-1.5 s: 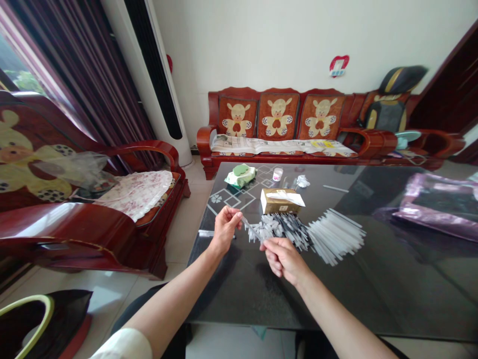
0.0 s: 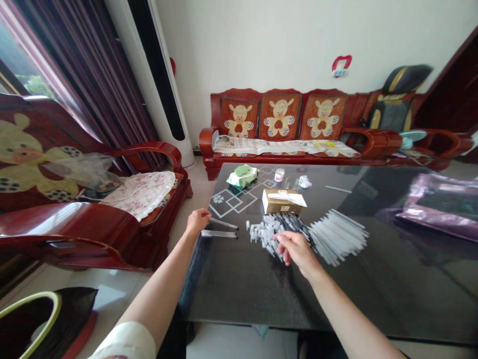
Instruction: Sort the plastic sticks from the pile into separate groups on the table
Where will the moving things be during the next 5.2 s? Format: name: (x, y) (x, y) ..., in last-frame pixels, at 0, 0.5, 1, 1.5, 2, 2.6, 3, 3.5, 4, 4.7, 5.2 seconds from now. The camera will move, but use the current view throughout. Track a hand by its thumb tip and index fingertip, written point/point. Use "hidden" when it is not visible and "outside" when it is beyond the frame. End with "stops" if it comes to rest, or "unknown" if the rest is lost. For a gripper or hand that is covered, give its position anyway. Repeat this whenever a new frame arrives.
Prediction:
translucent hollow plastic stick: hidden hidden hidden (320, 242) (306, 241) (256, 241) (251, 234) (233, 219) (236, 219) (251, 232) (257, 240)
thin black plastic stick: hidden hidden hidden hidden hidden hidden (297, 239) (269, 240) (267, 240) (262, 241) hidden
left hand: (212, 217)/(211, 217) (215, 218)/(216, 217) (242, 230)/(248, 227) (244, 232)/(251, 230) (257, 237)/(260, 234) (263, 240)/(260, 235) (257, 233)/(255, 229) (237, 217)/(237, 214) (241, 218)/(239, 215) (257, 231)/(255, 228) (263, 237)/(264, 234)
right hand: (277, 235)/(274, 238) (324, 219)/(320, 219) (318, 243)/(321, 245) (318, 240)/(323, 244) (302, 233)/(304, 239) (296, 232)/(297, 237) (301, 234)/(302, 239) (280, 248)/(284, 252) (278, 250)/(281, 254) (273, 241)/(268, 242) (274, 244)/(274, 250)

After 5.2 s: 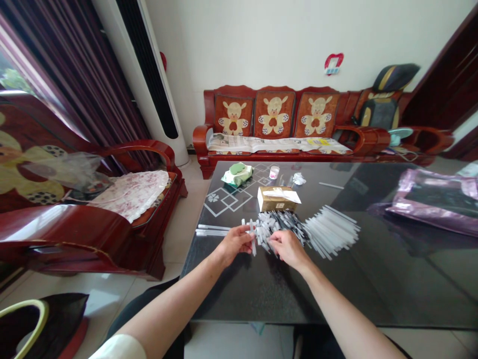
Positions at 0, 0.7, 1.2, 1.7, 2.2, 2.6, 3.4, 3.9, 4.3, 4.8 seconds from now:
translucent hollow plastic stick: (252, 238) (260, 248) (286, 231) (285, 231) (283, 227) (280, 228) (276, 228) (277, 229) (276, 229) (285, 226)
left hand: (257, 235)/(259, 231) (263, 240)/(263, 232) (247, 237)/(251, 234) (247, 241)/(249, 235) (258, 236)/(256, 233) (261, 237)/(258, 236) (263, 236)/(257, 236) (263, 234)/(257, 234) (264, 236)/(258, 236) (251, 235)/(251, 234)
right hand: (269, 241)/(269, 248) (260, 234)/(262, 244) (286, 222)/(286, 228) (284, 223)/(284, 228) (283, 223)/(284, 227) (281, 222)/(282, 226) (278, 223)/(279, 227) (279, 223)/(280, 228) (279, 223)/(280, 228) (286, 220)/(287, 225)

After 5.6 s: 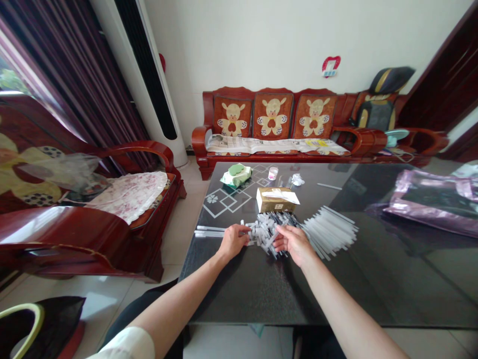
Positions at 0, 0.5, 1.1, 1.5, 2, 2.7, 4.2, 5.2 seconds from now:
translucent hollow plastic stick: (276, 234) (259, 247) (248, 231) (247, 230) (247, 228) (238, 224) (239, 225) (241, 227)
left hand: (249, 237)/(252, 231) (266, 248)/(263, 240) (252, 233)/(252, 230) (252, 233)/(252, 229) (252, 233)/(252, 229) (244, 226)/(243, 224) (248, 227)/(244, 225) (253, 231)/(247, 229)
right hand: (275, 227)/(276, 232) (276, 231)/(276, 238) (292, 250)/(292, 250) (297, 250)/(290, 250) (288, 247)/(288, 245) (262, 254)/(262, 254) (261, 237)/(263, 236) (260, 234)/(260, 238)

